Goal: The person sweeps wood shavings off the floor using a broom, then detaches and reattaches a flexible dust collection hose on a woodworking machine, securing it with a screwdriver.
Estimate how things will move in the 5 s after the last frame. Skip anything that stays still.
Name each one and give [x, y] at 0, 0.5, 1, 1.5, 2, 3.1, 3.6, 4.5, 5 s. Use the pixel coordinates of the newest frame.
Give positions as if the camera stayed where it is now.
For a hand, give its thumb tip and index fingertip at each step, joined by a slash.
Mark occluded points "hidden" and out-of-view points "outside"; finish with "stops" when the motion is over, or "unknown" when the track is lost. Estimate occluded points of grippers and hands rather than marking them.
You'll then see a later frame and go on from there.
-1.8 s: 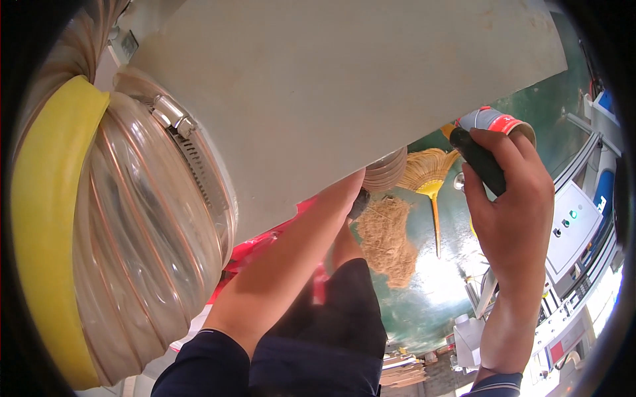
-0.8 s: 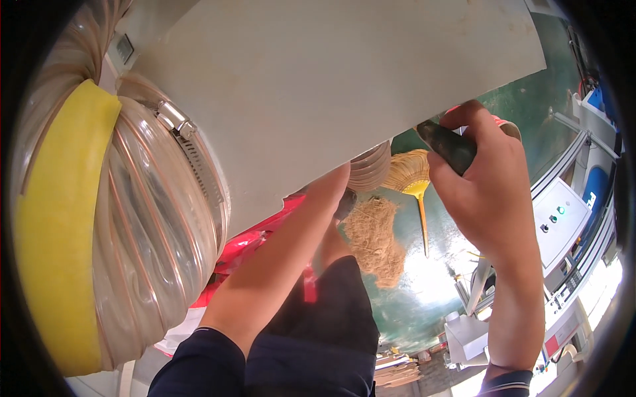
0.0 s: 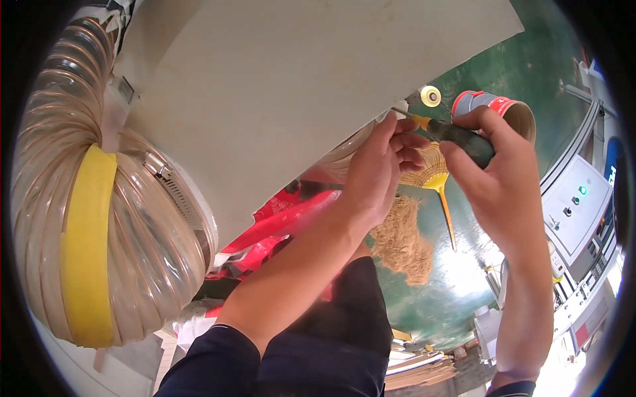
green and yellow screwdriver: [455, 138] [442, 151] [434, 141] [442, 121] [449, 114] [443, 120] [421, 119] [450, 109] [428, 118]
left hand: [389, 116]/[413, 129] [394, 111]/[412, 124] [387, 108]/[413, 103] [386, 104]/[413, 99] [390, 95]/[414, 86] [415, 96]/[448, 94] [397, 104]/[420, 90] [417, 104]/[437, 97] [394, 112]/[430, 97]
right hand: [457, 146]/[464, 134] [445, 168]/[449, 141] [441, 156]/[439, 127] [420, 118]/[432, 118] [440, 106]/[452, 105] [441, 132]/[449, 108] [444, 130]/[423, 108] [432, 114]/[452, 111] [426, 138]/[431, 99]

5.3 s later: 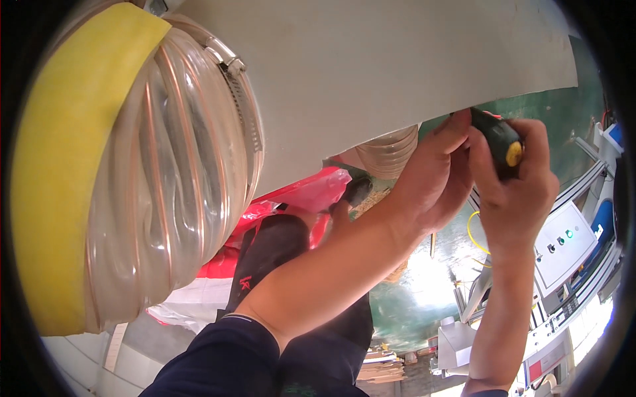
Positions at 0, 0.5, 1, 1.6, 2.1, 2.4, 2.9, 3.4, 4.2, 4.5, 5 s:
green and yellow screwdriver: [495, 135] [498, 124] [510, 130] [508, 123] [507, 141] [486, 121] [487, 128] [486, 133] [483, 129] [483, 127] [476, 122]
left hand: [463, 109]/[487, 109] [479, 111]/[501, 109] [472, 113]/[491, 101] [479, 109]/[493, 101] [465, 112]/[487, 121] [454, 107]/[491, 126] [462, 106]/[497, 118] [461, 111]/[494, 121] [458, 110]/[490, 121] [456, 101]/[491, 113] [465, 112]/[481, 108]
right hand: [475, 131]/[503, 132] [496, 132]/[514, 112] [491, 112]/[516, 143] [488, 110]/[517, 131] [487, 117]/[505, 132] [482, 128]/[499, 121] [493, 145]/[498, 122] [493, 150]/[499, 125] [489, 148]/[495, 122] [485, 136]/[490, 117] [473, 123]/[491, 117]

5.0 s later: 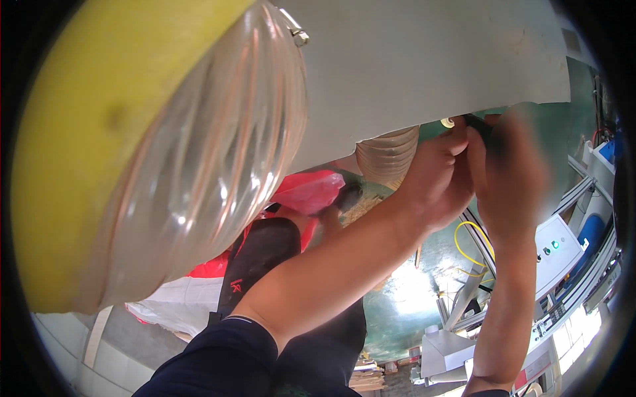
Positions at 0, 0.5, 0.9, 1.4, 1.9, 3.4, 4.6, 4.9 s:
green and yellow screwdriver: [481, 129] [485, 122] [488, 125] [496, 134] [491, 128] [473, 118] [460, 253] [406, 309]
left hand: [470, 120]/[484, 118] [473, 118]/[489, 114] [479, 125]/[493, 121] [474, 120]/[490, 118] [469, 125]/[479, 113] [434, 136]/[446, 147] [250, 258]/[251, 256] [243, 264]/[242, 261]
right hand: [478, 129]/[494, 125] [489, 129]/[502, 123] [496, 132]/[508, 130] [489, 132]/[501, 130] [482, 128]/[497, 118] [474, 119]/[492, 112] [458, 254]/[464, 251] [404, 307]/[409, 308]

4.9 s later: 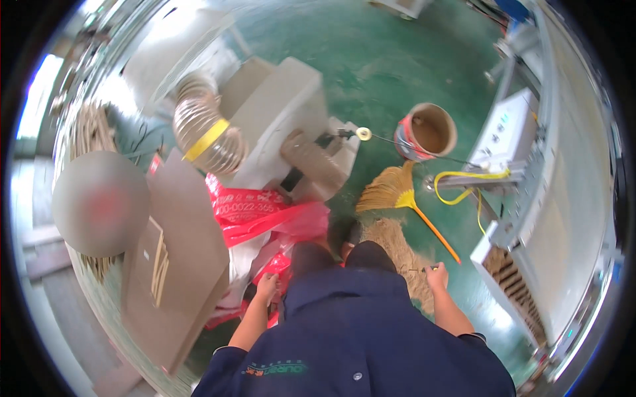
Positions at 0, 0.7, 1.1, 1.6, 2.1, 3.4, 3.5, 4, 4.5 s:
green and yellow screwdriver: [431, 268] [437, 258] [518, 296] hidden hidden hidden hidden hidden hidden
left hand: [276, 275]/[277, 277] [322, 210]/[321, 209] [268, 237]/[268, 243] [296, 222]/[294, 223] [295, 250]/[296, 248] [221, 167]/[229, 167] [230, 152]/[242, 152] [214, 142]/[218, 145] [208, 147]/[209, 150]
right hand: [426, 266]/[435, 267] [444, 266]/[442, 267] [528, 299]/[520, 304] [513, 286]/[509, 289] [421, 261]/[425, 256] [380, 229]/[387, 229] [392, 238]/[399, 238] [397, 265]/[404, 269] [370, 307]/[377, 311]

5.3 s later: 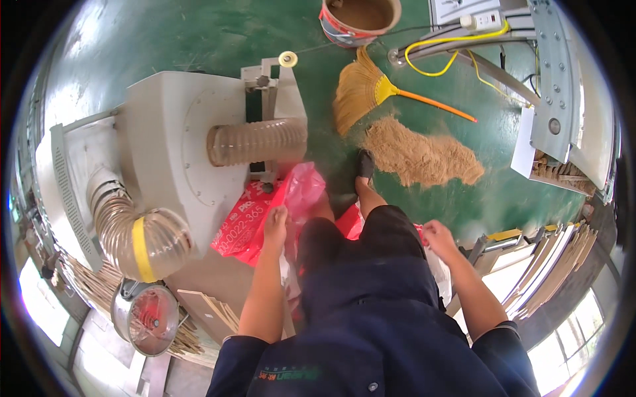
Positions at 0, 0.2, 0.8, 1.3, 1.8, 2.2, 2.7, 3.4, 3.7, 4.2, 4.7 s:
straw broom with orange handle: [385, 89] [385, 89] [385, 89] [388, 85] [378, 99] [392, 121] [452, 165] [460, 230] [454, 240] [448, 256] [445, 253]
red and white plastic sack: [253, 220] [259, 214] [264, 220] [255, 244] [257, 232] [255, 224] stops
left hand: [282, 209]/[284, 209] [302, 186]/[299, 185] [301, 221]/[290, 212] [298, 261]/[298, 260] [304, 243]/[307, 242] [285, 246]/[287, 246] [246, 231]/[249, 227] [207, 224]/[194, 217] [181, 230]/[175, 227] [163, 224]/[166, 215] [165, 224]/[169, 214]
right hand: [424, 232]/[424, 231] [448, 203]/[446, 204] [421, 116]/[423, 108] [419, 97]/[420, 88] [414, 119]/[416, 115] [422, 195]/[424, 189] [427, 249]/[426, 250] [445, 261]/[445, 266] [445, 276]/[446, 282] [445, 299]/[441, 301] [446, 297]/[442, 299]

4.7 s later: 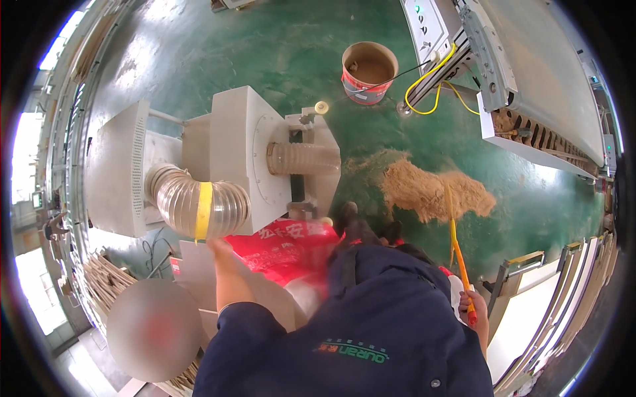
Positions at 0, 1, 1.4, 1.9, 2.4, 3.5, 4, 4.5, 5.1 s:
straw broom with orange handle: [453, 230] [461, 212] [456, 232] [460, 215] [463, 197] [480, 202] [434, 200] [449, 168] [374, 172]
left hand: [209, 228]/[213, 222] [227, 125]/[209, 143] [226, 126]/[203, 147] [238, 132]/[210, 153] [241, 148]/[206, 161] [239, 173]/[216, 161] [251, 149]/[226, 150] [251, 156]/[228, 151] [254, 154]/[230, 149]
right hand: [468, 289]/[465, 292] [468, 307]/[464, 309] [461, 311]/[458, 312] [468, 296]/[465, 297] [471, 267]/[466, 268] [448, 240]/[455, 239] [415, 270]/[422, 260] [432, 233]/[442, 224] [371, 267]/[381, 249]

